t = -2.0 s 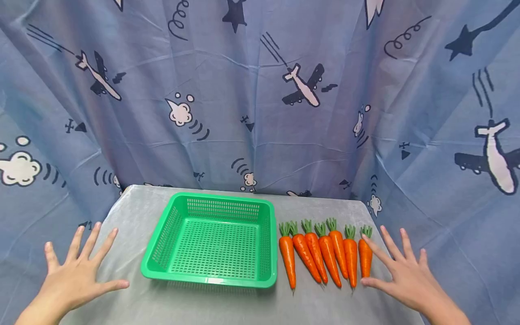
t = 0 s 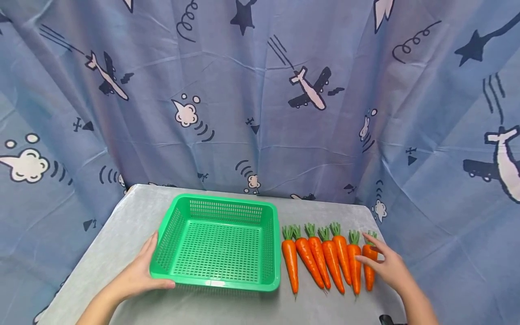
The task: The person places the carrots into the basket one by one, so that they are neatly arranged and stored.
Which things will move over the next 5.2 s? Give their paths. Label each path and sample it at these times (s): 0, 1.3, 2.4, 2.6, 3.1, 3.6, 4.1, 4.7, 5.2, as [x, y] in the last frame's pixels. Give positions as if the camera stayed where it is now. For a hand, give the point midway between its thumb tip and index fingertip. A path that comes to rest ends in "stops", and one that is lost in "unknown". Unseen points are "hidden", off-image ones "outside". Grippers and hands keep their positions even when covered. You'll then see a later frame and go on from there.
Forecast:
orange carrot with green top: [370, 263] [373, 262] [368, 248] [363, 243] [347, 236] [332, 233] [317, 226] [294, 223] [279, 221]
right hand: [368, 244] [375, 252] [375, 235] [369, 230] [354, 222] [339, 219] [323, 213] [299, 209] [285, 209]

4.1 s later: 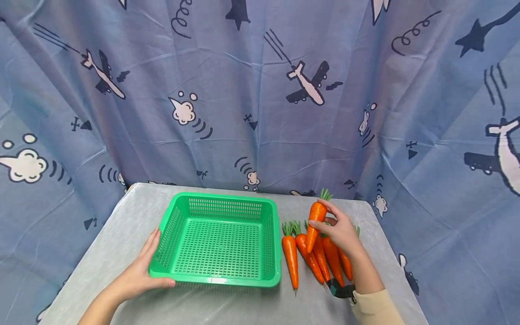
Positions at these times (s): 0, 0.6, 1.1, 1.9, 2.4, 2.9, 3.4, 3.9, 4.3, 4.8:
orange carrot with green top: [315, 223] [292, 220] [278, 218] [254, 219] [244, 221] [230, 221] [217, 224] [206, 224] [197, 227] [189, 234]
right hand: [322, 210] [298, 206] [284, 205] [259, 205] [249, 207] [236, 208] [223, 209] [211, 211] [202, 214] [194, 221]

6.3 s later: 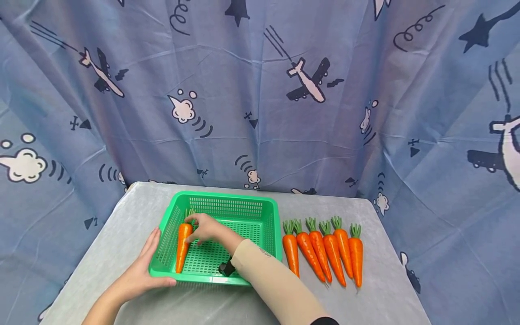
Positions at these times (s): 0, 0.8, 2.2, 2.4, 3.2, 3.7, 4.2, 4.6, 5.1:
right hand: [195, 231] [211, 212] [254, 208] [257, 208] [276, 206] [288, 208] [301, 211] [314, 214] [330, 217]

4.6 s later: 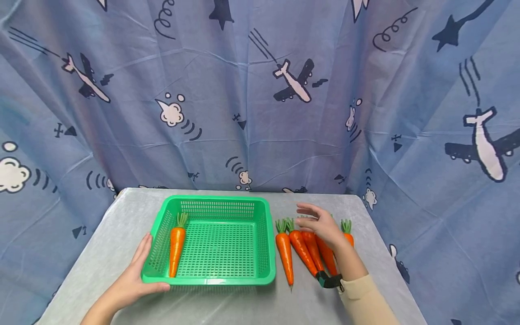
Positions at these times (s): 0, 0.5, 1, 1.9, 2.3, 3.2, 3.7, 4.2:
orange carrot with green top: [349, 242] [349, 242] [349, 242] [349, 242] [349, 242] [346, 249] [343, 232] [330, 224]
right hand: [304, 212] [320, 214] [332, 219] [351, 227] [350, 233] [353, 234] [356, 219] [343, 210]

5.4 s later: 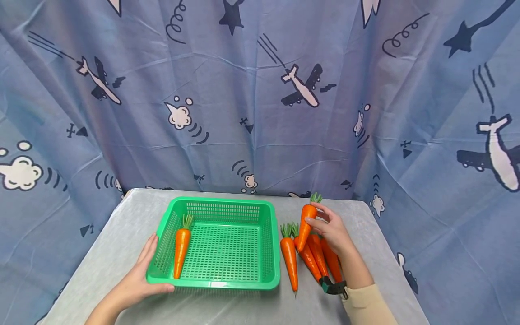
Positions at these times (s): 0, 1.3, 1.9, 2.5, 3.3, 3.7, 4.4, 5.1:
orange carrot with green top: [306, 225] [281, 219] [269, 219] [255, 219] [240, 220] [231, 221] [214, 230] [202, 236]
right hand: [316, 210] [290, 204] [277, 204] [262, 203] [246, 205] [238, 205] [221, 215] [207, 221]

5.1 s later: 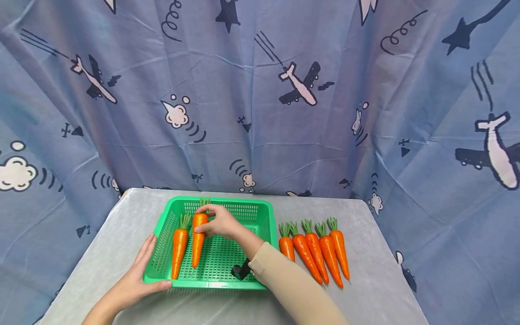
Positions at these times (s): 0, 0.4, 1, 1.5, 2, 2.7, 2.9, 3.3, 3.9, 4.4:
orange carrot with green top: [199, 236] [194, 241] [192, 247] [193, 250] stops
right hand: [204, 221] [200, 227] [197, 233] [198, 237] [198, 234] [204, 218] [205, 215] [214, 209] [226, 207] [236, 204]

